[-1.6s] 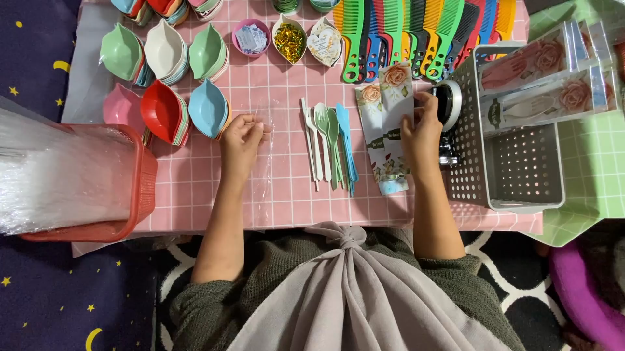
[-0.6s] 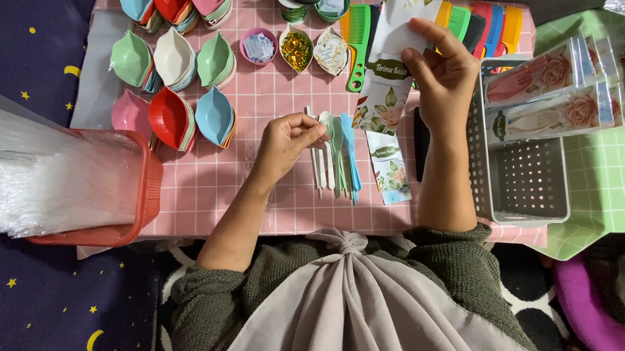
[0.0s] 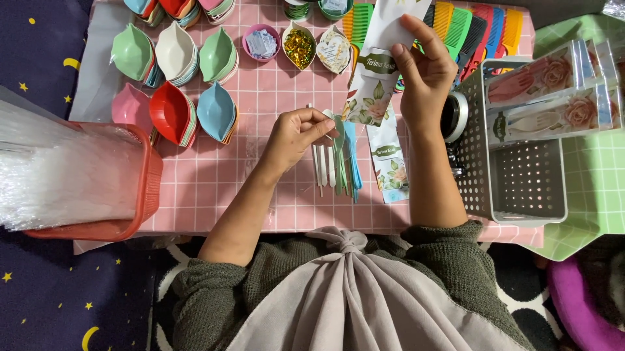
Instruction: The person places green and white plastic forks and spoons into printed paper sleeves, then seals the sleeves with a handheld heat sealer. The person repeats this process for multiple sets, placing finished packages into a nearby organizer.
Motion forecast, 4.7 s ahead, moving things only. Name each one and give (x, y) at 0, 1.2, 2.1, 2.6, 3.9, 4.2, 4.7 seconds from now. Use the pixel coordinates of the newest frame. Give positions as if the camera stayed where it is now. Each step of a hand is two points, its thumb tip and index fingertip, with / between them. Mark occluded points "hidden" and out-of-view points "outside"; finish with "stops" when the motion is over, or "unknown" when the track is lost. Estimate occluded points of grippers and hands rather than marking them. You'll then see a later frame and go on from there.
floral printed paper card: (385, 49) (385, 61) (377, 78) (377, 79) (363, 84) (363, 86) (357, 87)
clear plastic sleeve: (288, 154) (282, 158) (279, 159) (280, 159) (272, 163) stops
left hand: (332, 125)/(334, 128) (332, 125)/(327, 121) (325, 117)/(325, 115) (322, 118)/(327, 118) (328, 140)/(313, 91) (327, 140)/(312, 94) (327, 132)/(313, 93)
right hand: (395, 46)/(407, 21) (376, 83)/(404, 47) (353, 104)/(407, 62) (364, 97)/(400, 55) (348, 108)/(376, 72) (344, 107)/(373, 70) (391, 69)/(414, 41)

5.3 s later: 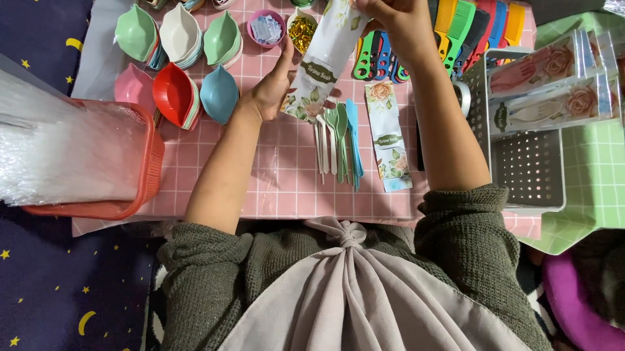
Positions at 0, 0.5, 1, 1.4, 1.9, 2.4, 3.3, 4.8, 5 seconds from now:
floral printed paper card: (326, 54) (322, 69) (318, 84) (301, 85) (300, 90) (306, 93) stops
clear plastic sleeve: (306, 102) (312, 98) (315, 93) (300, 88) (300, 90) (306, 93) stops
green plastic spoon: (343, 139) (343, 139) (343, 139) (343, 139) (343, 133) (362, 42) (316, 96) (303, 117) (307, 119)
green plastic fork: (337, 141) (337, 141) (337, 141) (337, 141) (337, 141) (337, 141) (337, 141) (352, 98) (357, 55)
left hand: (288, 40)/(341, 70) (301, 53)/(343, 78) (305, 64)/(341, 89) (284, 65)/(324, 88) (284, 69)/(322, 93) (293, 70)/(329, 94) (297, 71)/(329, 84) (291, 71)/(325, 93) (293, 71)/(327, 87)
right hand: (360, 4)/outside (353, 14)/(348, 4) (341, 31)/(337, 24) (338, 96)/(336, 98) (353, 85)/(350, 87) outside (332, 30)/(332, 33) (375, 59)/(366, 49) outside/(404, 7)

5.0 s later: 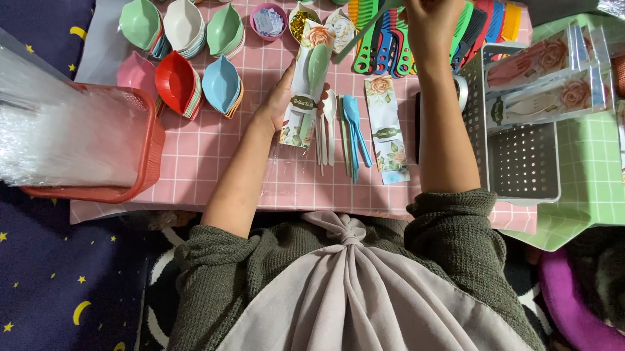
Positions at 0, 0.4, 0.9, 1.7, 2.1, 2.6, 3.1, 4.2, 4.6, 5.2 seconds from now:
green plastic fork: (361, 34) (345, 29) (324, 45) (308, 82) (310, 82) (309, 85) (297, 89) stops
green plastic chopsticks: (345, 137) (345, 137) (345, 137) (345, 137) (345, 137) (345, 137) (345, 137) (349, 122) (369, 59) (366, 61)
right hand: outside outside/(384, 3) (350, 1)/(349, 8) (322, 40)/(320, 45) (319, 51)/(318, 50) (320, 45)/(317, 48) (352, 111)/(347, 111) (335, 96)/(350, 83) (376, 49)/(375, 40) (368, 55)/(375, 30)

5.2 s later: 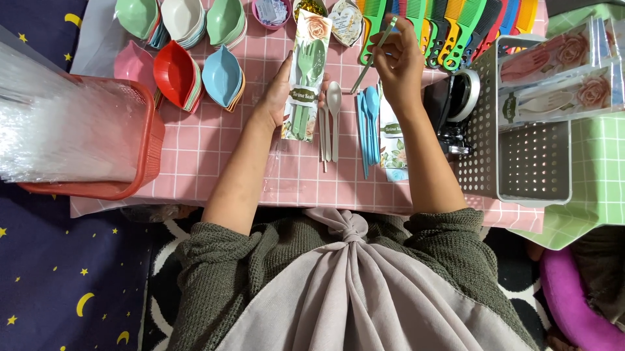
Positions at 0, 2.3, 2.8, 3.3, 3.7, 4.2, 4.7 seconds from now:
floral printed paper card: (307, 76) (328, 91) (326, 90) (329, 89) (319, 84) (315, 84) (313, 83)
clear plastic sleeve: (307, 76) (329, 88) (327, 87) (330, 86) (320, 81) (316, 81) (314, 80)
green plastic spoon: (311, 83) (327, 99) (326, 99) (329, 97) (322, 90) (317, 90) (315, 90)
green plastic fork: (303, 85) (322, 100) (321, 101) (324, 99) (317, 93) (314, 93) (312, 92)
green plastic chopsticks: (374, 56) hidden hidden hidden (322, 57) (314, 61) (308, 68)
left hand: (294, 53)/(328, 73) (322, 63)/(350, 93) (318, 61)/(349, 91) (321, 60)/(349, 91) (308, 52)/(341, 80) (304, 53)/(338, 85) (301, 53)/(337, 82)

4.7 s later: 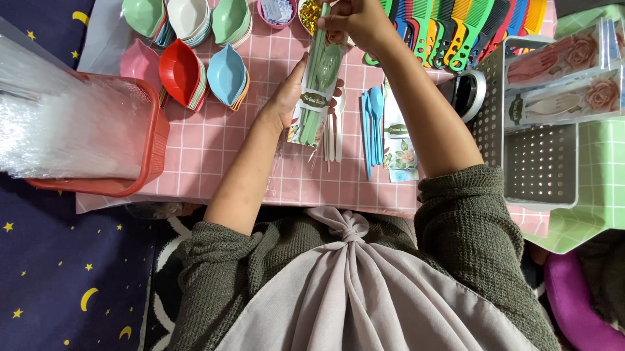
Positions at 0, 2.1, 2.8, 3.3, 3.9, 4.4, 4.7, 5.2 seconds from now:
floral printed paper card: (319, 82) (295, 52) (300, 55) (298, 58) (300, 59) (309, 68) (307, 80) (313, 90)
clear plastic sleeve: (320, 79) (295, 48) (298, 51) (296, 54) (298, 55) (307, 62) (308, 73) (314, 86)
green plastic spoon: (321, 89) (301, 68) (315, 69) (313, 71) (315, 73) (318, 81) (312, 94) (316, 99)
green plastic fork: (317, 91) (298, 67) (310, 68) (308, 70) (310, 72) (315, 82) (308, 95) (312, 100)
green plastic chopsticks: (314, 66) (286, 60) (293, 65) (292, 67) (295, 69) (302, 78) (297, 87) (305, 93)
left hand: (308, 51)/(343, 81) (281, 26)/(286, 17) (257, 20)/(268, 20) (262, 22)/(274, 27) (268, 26)/(278, 25) (280, 33)/(285, 38) (297, 48)/(290, 41) (309, 64)/(307, 61)

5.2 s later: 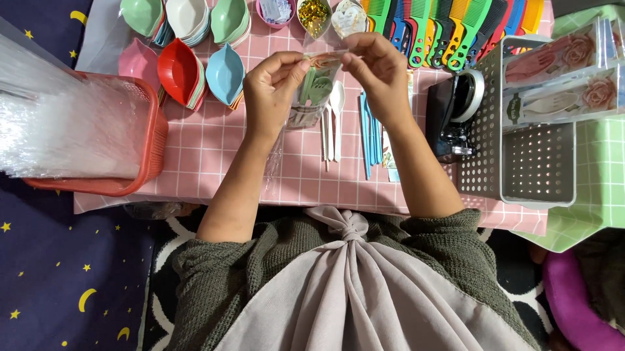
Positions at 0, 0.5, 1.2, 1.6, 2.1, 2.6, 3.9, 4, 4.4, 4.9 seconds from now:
floral printed paper card: (311, 90) (312, 95) (312, 98) (311, 99) (309, 88) (302, 82) (287, 94) stops
clear plastic sleeve: (312, 86) (313, 90) (312, 96) (311, 97) (309, 88) (302, 82) (287, 92) stops
black tape dispenser: (453, 116) (453, 116) (453, 116) (453, 116) (453, 116) (453, 116) (454, 114) (453, 114) (441, 104) (438, 105)
left hand: (307, 64)/(306, 60) (290, 61)/(290, 58) (297, 78)/(302, 70) (296, 86)/(301, 76) (318, 92)/(303, 75) (289, 95)/(287, 93) (277, 100)/(270, 100) stops
right hand: (343, 58)/(343, 48) (343, 58)/(360, 55) (341, 79)/(343, 72) (336, 82)/(336, 75) (317, 71)/(313, 71) (318, 68)/(312, 58) (440, 145)/(491, 140) (437, 144)/(487, 139) (427, 136)/(472, 127) (456, 132)/(450, 130)

